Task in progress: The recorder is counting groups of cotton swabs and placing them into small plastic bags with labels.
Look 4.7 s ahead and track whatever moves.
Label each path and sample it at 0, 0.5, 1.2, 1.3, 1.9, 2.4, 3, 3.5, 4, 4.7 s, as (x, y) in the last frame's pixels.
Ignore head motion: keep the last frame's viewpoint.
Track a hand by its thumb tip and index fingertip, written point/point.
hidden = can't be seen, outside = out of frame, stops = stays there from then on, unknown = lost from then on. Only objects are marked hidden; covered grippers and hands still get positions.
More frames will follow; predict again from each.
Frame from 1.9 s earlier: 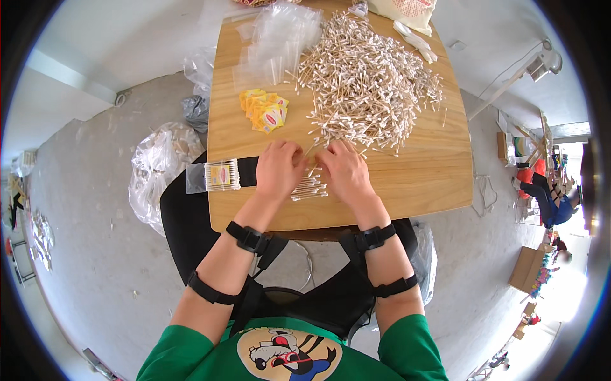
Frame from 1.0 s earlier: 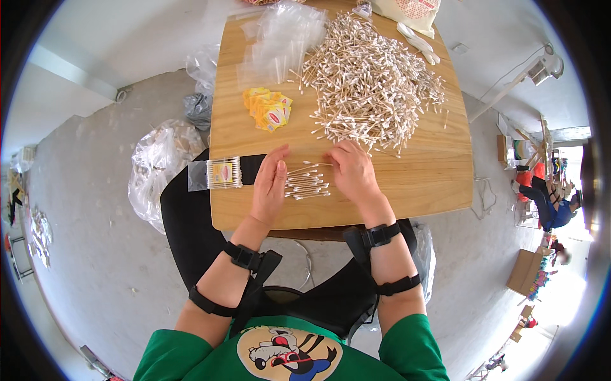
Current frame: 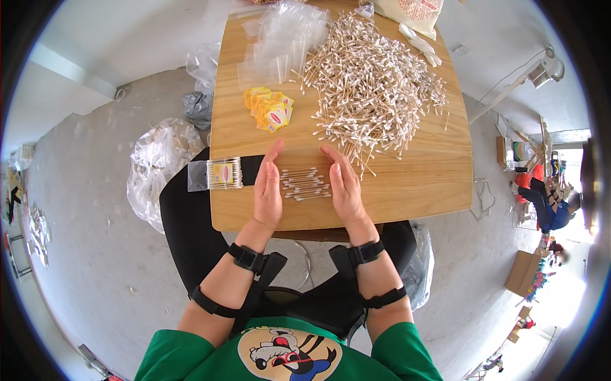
left hand: (269, 162)/(279, 144) (276, 169)/(285, 147) (293, 171)/(288, 147) (308, 183)/(295, 153) (308, 188)/(299, 159) (307, 184)/(299, 157) (305, 183)/(302, 153) (307, 189)/(307, 160) stops
right hand: (328, 164)/(323, 152) (337, 163)/(327, 147) (333, 166)/(329, 150) (325, 172)/(325, 171) (326, 173)/(325, 173) (362, 202)/(362, 202) (357, 204)/(360, 201) (327, 167)/(328, 166) (310, 193)/(317, 166) (308, 191)/(315, 163)

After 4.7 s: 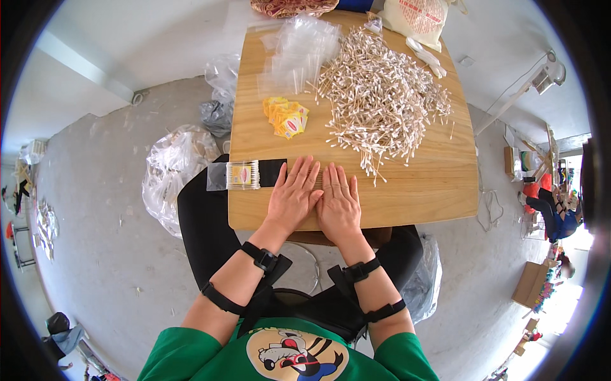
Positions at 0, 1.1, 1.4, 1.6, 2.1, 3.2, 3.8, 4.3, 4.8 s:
bunch of cotton swabs: (318, 179) (316, 185) (316, 185) (317, 185) (317, 185) (317, 185) (317, 188) (317, 183) (292, 177)
right hand: (319, 195)/(326, 169) (340, 202)/(332, 196) (342, 202)/(334, 194) (342, 201)/(333, 191) (339, 198)/(332, 186) (337, 193)/(331, 178) (339, 166)/(340, 153) (321, 197)/(327, 171) (302, 190)/(305, 162)

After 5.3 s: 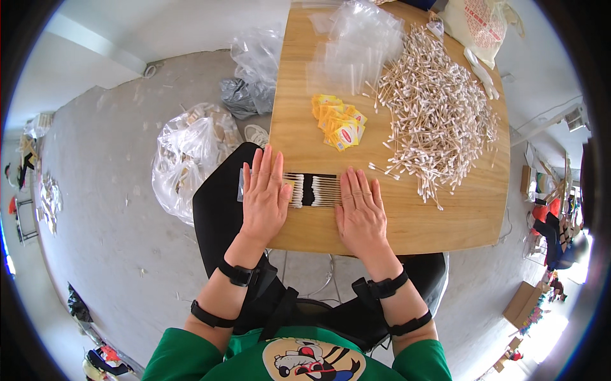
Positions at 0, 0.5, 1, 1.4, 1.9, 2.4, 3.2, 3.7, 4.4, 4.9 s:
bunch of cotton swabs: (327, 190) (316, 189) (314, 188) (314, 188) (302, 188) (301, 190) (301, 189) (294, 189) hidden hidden
left hand: (286, 183)/(278, 152) (257, 180)/(265, 149) (260, 180)/(266, 148) (280, 180)/(274, 149) (266, 179)/(268, 149) (223, 171)/(252, 142) (225, 170)/(259, 143) (224, 172)/(261, 145) (228, 169)/(260, 144) (302, 184)/(296, 150)
right hand: (340, 206)/(346, 175) (329, 204)/(335, 172) (325, 203)/(332, 172) (326, 205)/(331, 173) (308, 201)/(311, 169) (321, 183)/(329, 154) (318, 204)/(319, 166) (312, 179)/(314, 156) (300, 177)/(305, 151) (389, 176)/(395, 171)

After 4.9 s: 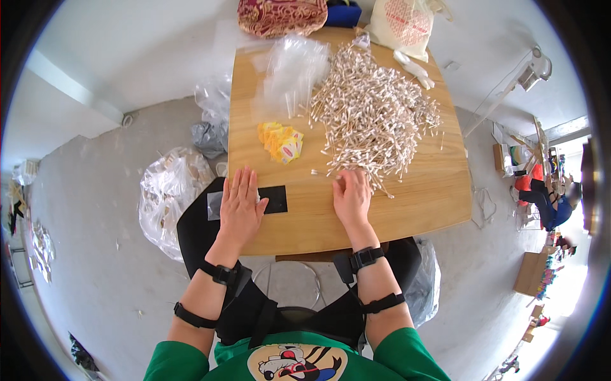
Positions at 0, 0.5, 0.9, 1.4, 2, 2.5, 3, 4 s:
left hand: (263, 203)/(252, 174) (327, 173)/(323, 166) (308, 198)/(302, 197) (310, 212)/(304, 207) (317, 209)/(313, 200) (315, 218)/(311, 212) (314, 206)/(312, 199) (331, 199)/(327, 194)
right hand: (337, 182)/(341, 176) (336, 211)/(339, 211) (343, 207)/(346, 206) (333, 208)/(329, 204) (360, 239)/(359, 234) (385, 202)/(389, 203) (342, 201)/(343, 200) (349, 196)/(349, 196)

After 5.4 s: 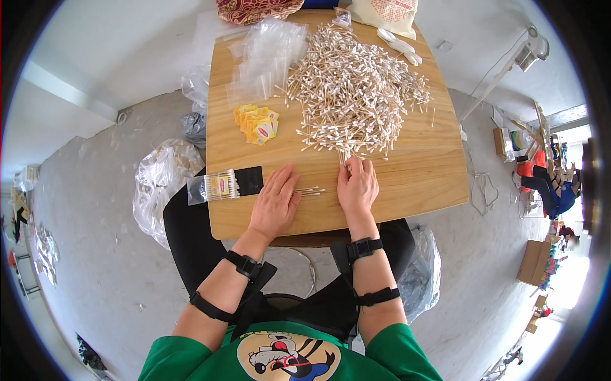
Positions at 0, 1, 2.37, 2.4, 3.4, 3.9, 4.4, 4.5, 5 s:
left hand: (299, 194)/(296, 175) (299, 194)/(299, 179) (296, 191)/(294, 177) (295, 191)/(294, 178) (286, 186)/(284, 168) (287, 186)/(285, 172) (290, 188)/(288, 174) (290, 188)/(288, 175) (278, 184)/(279, 170)
right hand: (343, 167)/(349, 166) (338, 173)/(348, 171) (344, 172)/(350, 171) (347, 171)/(353, 170) (316, 176)/(317, 176) (315, 177)/(317, 177) (311, 172)/(313, 171) (309, 174)/(311, 174) (324, 166)/(321, 162)

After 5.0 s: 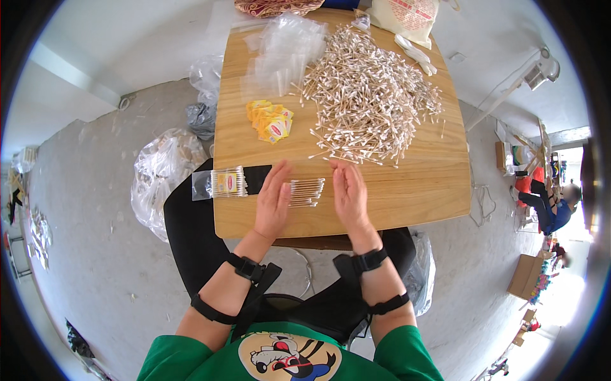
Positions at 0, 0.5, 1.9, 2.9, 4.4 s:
left hand: (289, 184)/(290, 169) (274, 182)/(282, 159) (300, 194)/(295, 168) stops
right hand: (336, 169)/(333, 164) (323, 180)/(314, 164) (328, 194)/(322, 197) (327, 186)/(321, 187) (326, 209)/(328, 179)

